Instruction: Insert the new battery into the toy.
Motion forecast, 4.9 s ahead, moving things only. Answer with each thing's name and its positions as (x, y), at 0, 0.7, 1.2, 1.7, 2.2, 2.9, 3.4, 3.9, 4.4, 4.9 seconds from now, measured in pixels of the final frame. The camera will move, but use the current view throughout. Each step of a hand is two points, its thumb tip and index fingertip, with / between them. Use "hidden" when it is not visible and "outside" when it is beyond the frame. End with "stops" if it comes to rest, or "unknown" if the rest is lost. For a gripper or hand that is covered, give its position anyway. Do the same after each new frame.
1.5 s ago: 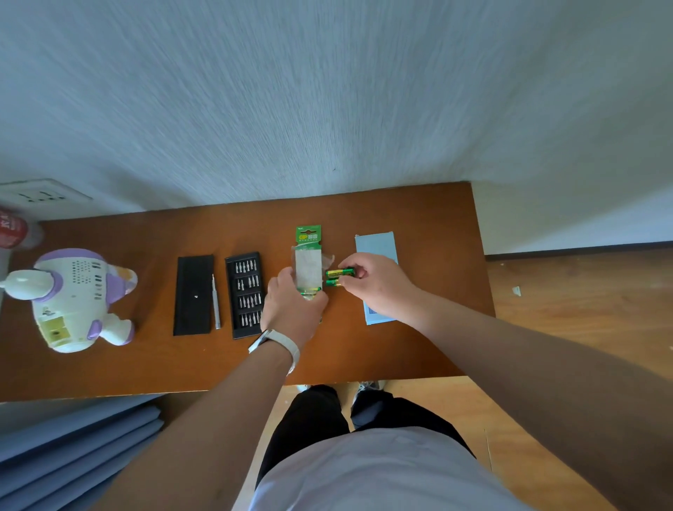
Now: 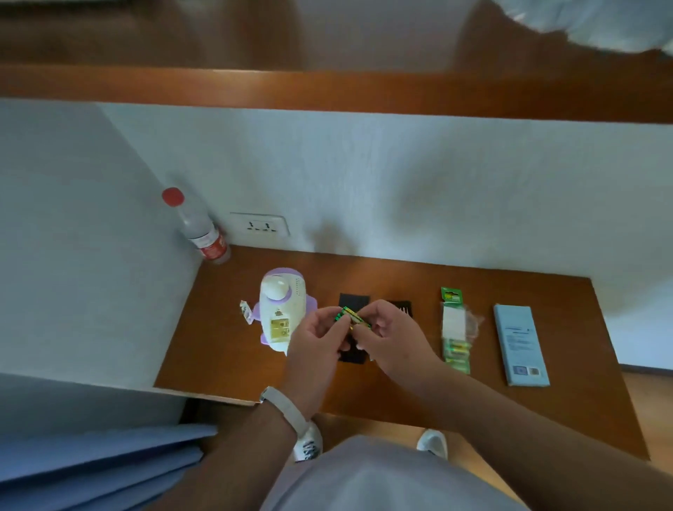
green and gold battery: (342, 315) (263, 318) (267, 321) (266, 317) (275, 319) stops
green and gold battery: (355, 317) (273, 323) (266, 306) (287, 312) (287, 319) stops
left hand: (344, 315)/(344, 310) (264, 320)/(263, 311) (263, 322)/(266, 305) (270, 322)/(266, 312) (276, 324)/(275, 313) (274, 329)/(273, 317) (272, 332)/(270, 321) (309, 332)/(315, 314) (391, 362)/(393, 342) (463, 378)/(461, 354)
right hand: (349, 325)/(352, 322) (268, 332)/(269, 333) (266, 313)/(261, 315) (286, 317)/(285, 308) (283, 327)/(278, 317) (283, 329)/(279, 319) (283, 329)/(280, 322) (330, 340)/(341, 328) (429, 370)/(431, 360) (501, 364)/(495, 354)

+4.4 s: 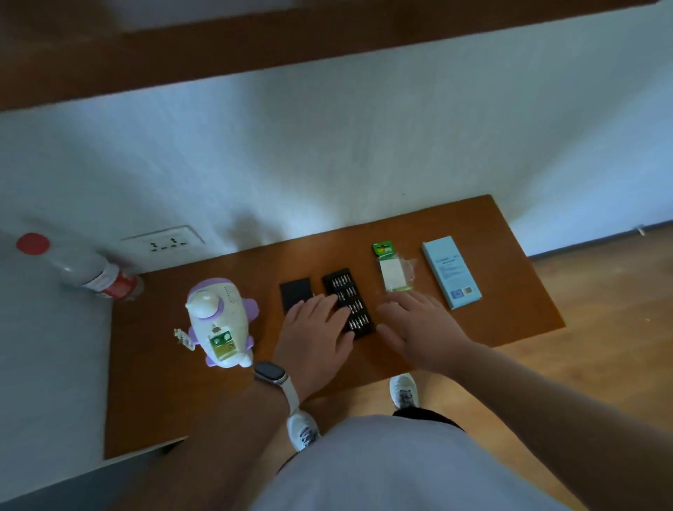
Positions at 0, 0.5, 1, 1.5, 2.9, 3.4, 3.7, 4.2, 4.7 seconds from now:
green and gold battery: hidden hidden hidden hidden (406, 286) (445, 261) (435, 255) (369, 277) (290, 316)
green and gold battery: hidden hidden hidden hidden (414, 284) (456, 258) (440, 252) (376, 272) (295, 312)
left hand: (346, 332)/(342, 313) (414, 319)/(406, 299) (410, 326)/(408, 298) (402, 328)/(404, 311) (404, 321)/(402, 305) (430, 263)/(426, 256) (420, 253)/(426, 249) (352, 277)/(363, 267) (276, 319)/(286, 316)
right hand: (381, 326)/(381, 316) (440, 295)/(433, 288) (412, 288)/(407, 284) (404, 288)/(400, 284) (410, 286)/(403, 280) (443, 264)/(436, 258) (426, 262)/(417, 251) (359, 285)/(351, 281) (277, 323)/(267, 319)

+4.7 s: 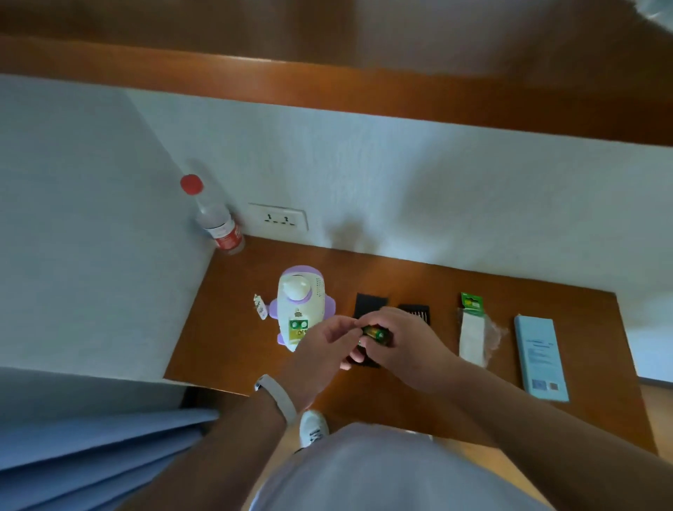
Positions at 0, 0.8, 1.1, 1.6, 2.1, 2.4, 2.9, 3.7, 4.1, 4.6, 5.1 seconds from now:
green and gold battery: (372, 334) (281, 336) (272, 336) (289, 339) (289, 338) (292, 352) (283, 344) (292, 336) stops
green and gold battery: (380, 333) (310, 335) (305, 341) (311, 335) (311, 332) (311, 333) (322, 338) (315, 336) (310, 335) (307, 333) (304, 333)
left hand: (357, 331)/(367, 331) (274, 338)/(280, 334) (261, 335)/(268, 334) (281, 340)/(288, 336) (282, 342)/(287, 335) (296, 350)/(299, 335) (300, 346)/(288, 338) (295, 341)/(294, 328) (296, 343)/(293, 333) (296, 338)/(293, 326) (294, 341)/(288, 331)
right hand: (360, 336)/(350, 328) (298, 338)/(297, 319) (296, 344)/(293, 334) (307, 341)/(310, 335) (307, 337)/(304, 322) (308, 339)/(309, 326) (311, 343)/(312, 338) (305, 345)/(307, 333) (302, 342)/(302, 332) stops

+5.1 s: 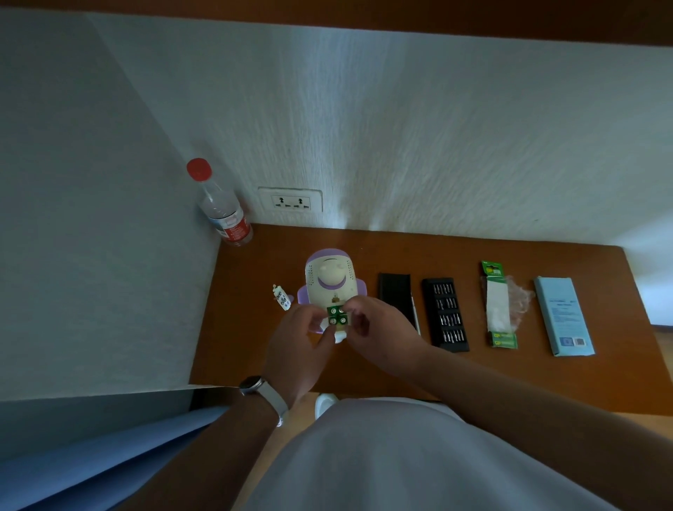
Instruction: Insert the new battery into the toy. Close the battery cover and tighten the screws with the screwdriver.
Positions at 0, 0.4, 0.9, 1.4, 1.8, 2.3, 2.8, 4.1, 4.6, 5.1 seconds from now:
white and purple toy: (331, 288) (331, 291) (330, 289) (331, 286) (314, 282) (243, 315) (197, 343) (268, 290) (271, 292) (272, 285)
white and purple battery cover: (282, 297) (282, 297) (282, 297) (282, 297) (282, 297) (281, 297) (281, 297) (295, 300) (294, 306) (301, 300)
green and gold battery: (332, 311) (331, 311) (331, 310) (334, 305) (323, 304) (252, 337) (205, 362) (281, 309) stops
green and gold battery: (341, 310) (341, 309) (339, 310) (344, 304) (333, 300) (261, 331) (211, 354) (287, 307) (289, 305) (291, 302)
green and gold battery: (333, 320) (333, 319) (334, 318) (336, 316) (326, 315) (258, 347) (215, 371) (289, 319) stops
green and gold battery: (343, 319) (342, 319) (343, 317) (344, 316) (335, 311) (269, 340) (224, 361) (296, 316) stops
left hand: (332, 329)/(326, 319) (337, 319)/(313, 290) (340, 317)/(319, 286) (337, 313)/(317, 279) (316, 295)/(303, 275) (243, 320)/(244, 301) (194, 346)/(193, 331) (269, 295)/(251, 286) (275, 299)/(248, 289) (274, 291)/(252, 280)
right hand: (346, 328)/(342, 314) (347, 316)/(353, 294) (337, 318)/(351, 281) (344, 314)/(345, 285) (335, 309)/(340, 272) (267, 335)/(269, 300) (279, 301)/(291, 282) (292, 327)/(285, 292) (287, 322)/(289, 303) (296, 307)/(294, 291)

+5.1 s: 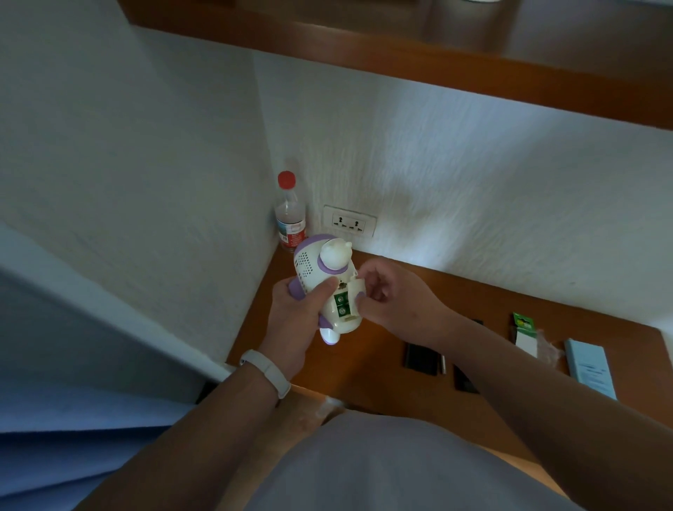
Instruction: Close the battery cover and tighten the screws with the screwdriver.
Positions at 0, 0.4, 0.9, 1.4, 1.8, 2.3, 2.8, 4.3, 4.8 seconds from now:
white and purple toy: (327, 282) (336, 279) (335, 283) (335, 284) (335, 279) (334, 263) (342, 250) (361, 257) (360, 257)
white and purple battery cover: (356, 295) (357, 292) (355, 297) (351, 297) (353, 295) (354, 286) (362, 281) (379, 295) (380, 292)
left hand: (335, 283)/(312, 274) (342, 277)/(321, 269) (337, 277)/(322, 272) (339, 276)/(322, 272) (338, 272)/(328, 270) (343, 261)/(325, 252) (349, 268)/(327, 237) (371, 271)/(340, 243) (371, 275)/(340, 245)
right hand: (353, 298)/(354, 284) (356, 281)/(360, 279) (358, 285)/(357, 285) (354, 284)/(354, 285) (355, 283)/(357, 282) (355, 275)/(363, 265) (362, 268)/(364, 230) (377, 279)/(382, 234) (376, 275)/(383, 236)

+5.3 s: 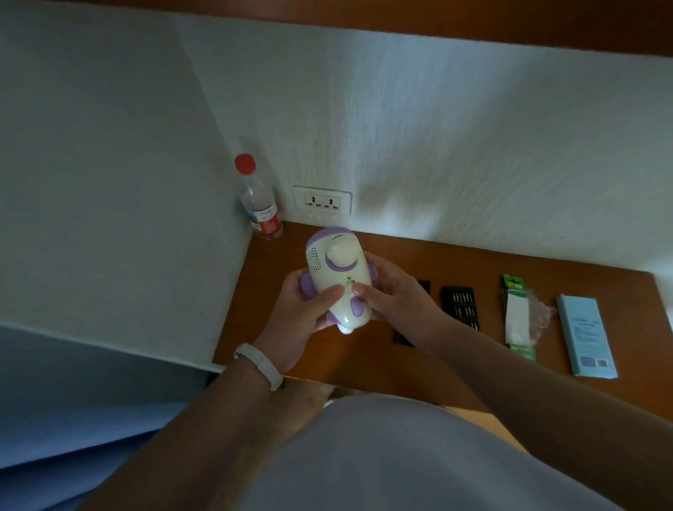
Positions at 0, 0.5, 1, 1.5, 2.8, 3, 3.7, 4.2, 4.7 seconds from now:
white and purple toy: (339, 277) (343, 295) stops
white and purple battery cover: (355, 301) (356, 318) (354, 318) stops
silver screwdriver: (433, 328) (433, 328) (432, 321) (432, 315) (500, 297) (525, 304) (571, 321) (582, 322) (571, 312)
tiny silver screw: hidden hidden hidden (414, 313) hidden hidden hidden hidden (473, 298)
left hand: (340, 291)/(325, 269) (344, 311)/(332, 291) (342, 310)/(333, 292) (342, 309)/(331, 292) (447, 297)/(441, 290) (432, 305)/(425, 302) (408, 308)/(401, 306) (398, 310)/(398, 309) (481, 282)/(481, 286)
right hand: (348, 285)/(348, 252) (349, 303)/(353, 272) (404, 301)/(401, 301) (432, 333)/(440, 337) (492, 322)/(503, 328) (515, 330)/(525, 335) (558, 345)/(570, 351) (563, 347)/(583, 353) (567, 324)/(573, 328)

